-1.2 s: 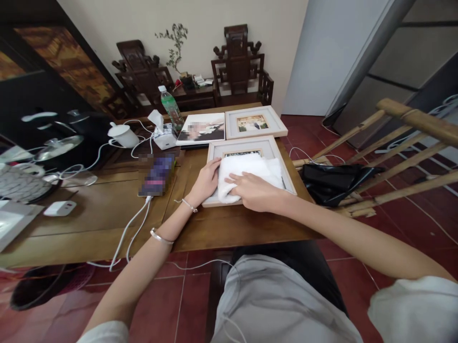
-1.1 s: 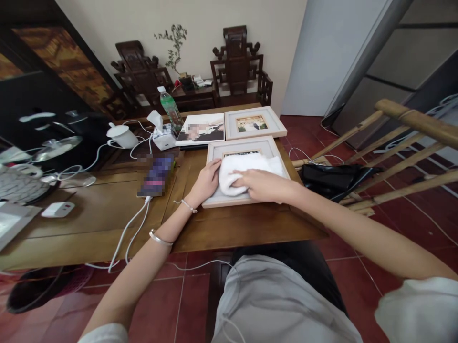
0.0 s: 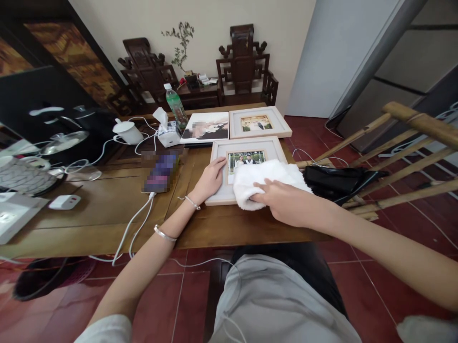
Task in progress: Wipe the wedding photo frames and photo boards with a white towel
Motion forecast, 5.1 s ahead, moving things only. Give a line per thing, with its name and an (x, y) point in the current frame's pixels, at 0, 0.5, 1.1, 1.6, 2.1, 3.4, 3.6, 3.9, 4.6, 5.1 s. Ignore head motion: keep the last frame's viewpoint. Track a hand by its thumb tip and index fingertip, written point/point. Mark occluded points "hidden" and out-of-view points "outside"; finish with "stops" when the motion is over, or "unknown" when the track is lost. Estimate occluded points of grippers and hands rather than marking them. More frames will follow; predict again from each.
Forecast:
white towel: (269, 183) (265, 143) (265, 173) (266, 152) (262, 177) (245, 154) (244, 150) (251, 178) (234, 140) (279, 135)
left hand: (221, 170)/(230, 162) (222, 169)/(230, 162) (221, 170)/(229, 161) (221, 169)/(228, 161) (222, 170)/(229, 160) (222, 162)/(223, 152) (223, 162)/(223, 152) (223, 162)/(227, 157) (218, 173)/(232, 163) (217, 174)/(231, 163)
right hand: (274, 201)/(252, 199) (262, 158)/(248, 155) (269, 188)/(246, 184) (262, 166)/(247, 164) (268, 193)/(243, 192) (236, 170)/(227, 167) (235, 167)/(228, 166) (249, 195)/(232, 197) (227, 155)/(221, 155) (269, 148)/(260, 145)

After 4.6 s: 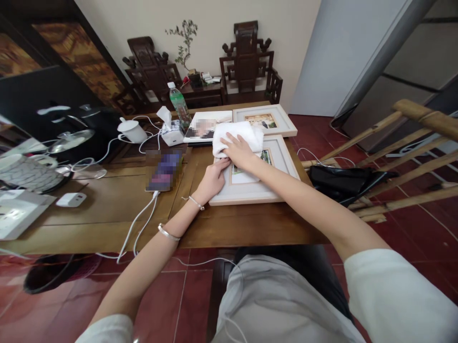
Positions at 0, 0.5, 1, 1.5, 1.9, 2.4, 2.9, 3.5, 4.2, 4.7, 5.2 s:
white towel: (238, 139) (284, 134) (288, 136) (293, 139) (309, 167) (282, 178) (281, 178) (270, 188) (248, 147) (240, 138) (291, 135)
left hand: (221, 172)/(236, 162) (221, 173)/(235, 162) (220, 173)/(234, 161) (220, 173)/(234, 160) (220, 173)/(233, 160) (221, 172)/(233, 160) (226, 169)/(234, 161) (227, 166)/(233, 160) (230, 165)/(230, 151) (221, 174)/(236, 163) (221, 175)/(234, 163)
right hand: (231, 155)/(225, 154) (274, 148)/(264, 145) unknown

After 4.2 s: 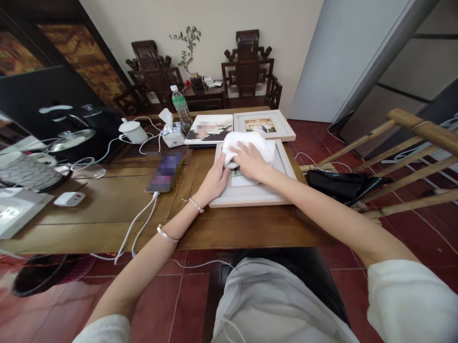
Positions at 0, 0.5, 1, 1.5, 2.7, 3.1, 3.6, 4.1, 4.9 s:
white towel: (248, 150) (240, 141) (289, 139) (307, 177) (296, 180) (271, 148) (281, 185) (272, 146) (269, 181)
left hand: (229, 168)/(230, 154) (221, 176)/(236, 165) (220, 177)/(233, 166) (220, 176)/(233, 165) (220, 177)/(234, 165) (220, 176)/(233, 165) (221, 176)/(233, 165) (220, 176)/(233, 165) (222, 174)/(231, 162)
right hand: (241, 163)/(233, 162) (232, 154)/(226, 152) (284, 151)/(276, 151) (310, 192)/(288, 192) (293, 196)/(275, 190) (268, 160)/(256, 155) (275, 200)/(262, 201) (269, 162)/(252, 156) (275, 195)/(250, 195)

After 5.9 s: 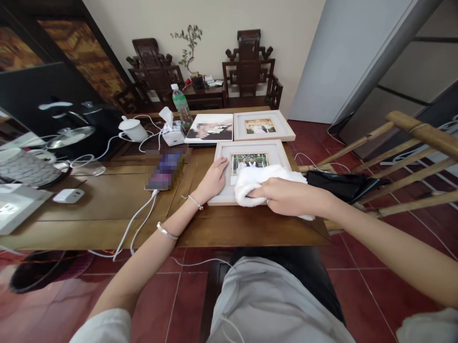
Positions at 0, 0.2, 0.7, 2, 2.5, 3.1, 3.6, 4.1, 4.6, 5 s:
white towel: (266, 164) (266, 171) (266, 160) (276, 141) (299, 183) (285, 158) (277, 171) (272, 154) (263, 169) (267, 147)

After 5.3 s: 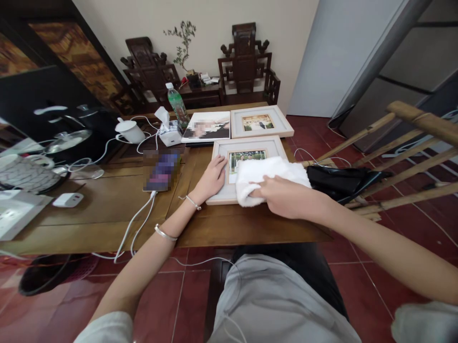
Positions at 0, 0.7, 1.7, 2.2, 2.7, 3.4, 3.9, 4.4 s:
white towel: (271, 181) (267, 147) (241, 140) (282, 135) (307, 173) (310, 175) (245, 181) (248, 148)
left hand: (224, 170)/(230, 161) (224, 170)/(228, 158) (221, 169)/(228, 161) (218, 174)/(228, 161) (218, 174)/(228, 161) (219, 173)/(229, 160) (219, 162)/(225, 158) (222, 168)/(229, 158)
right hand: (271, 196)/(251, 199) (263, 163)/(247, 158) (229, 153)/(225, 153) (273, 146)/(265, 142) (306, 189)/(291, 193) (304, 194)/(290, 195) (234, 199)/(231, 200) (241, 158)/(233, 157)

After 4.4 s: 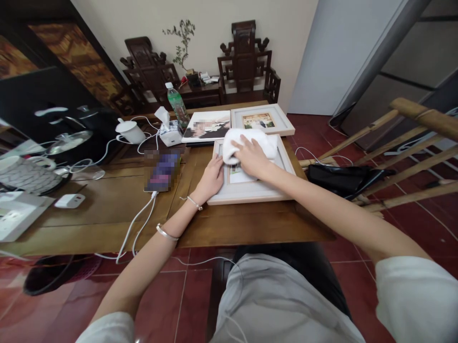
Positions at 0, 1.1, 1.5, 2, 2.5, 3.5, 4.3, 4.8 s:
white towel: (249, 147) (297, 160) (283, 171) (271, 155) (266, 159) (271, 153) (264, 182) (258, 141)
right hand: (242, 158)/(234, 156) (294, 176)/(283, 176) (285, 184)/(264, 182) (263, 169)/(255, 168) (267, 175)/(247, 171) (269, 168)/(250, 160) (264, 197)/(244, 198) (257, 158)/(240, 154)

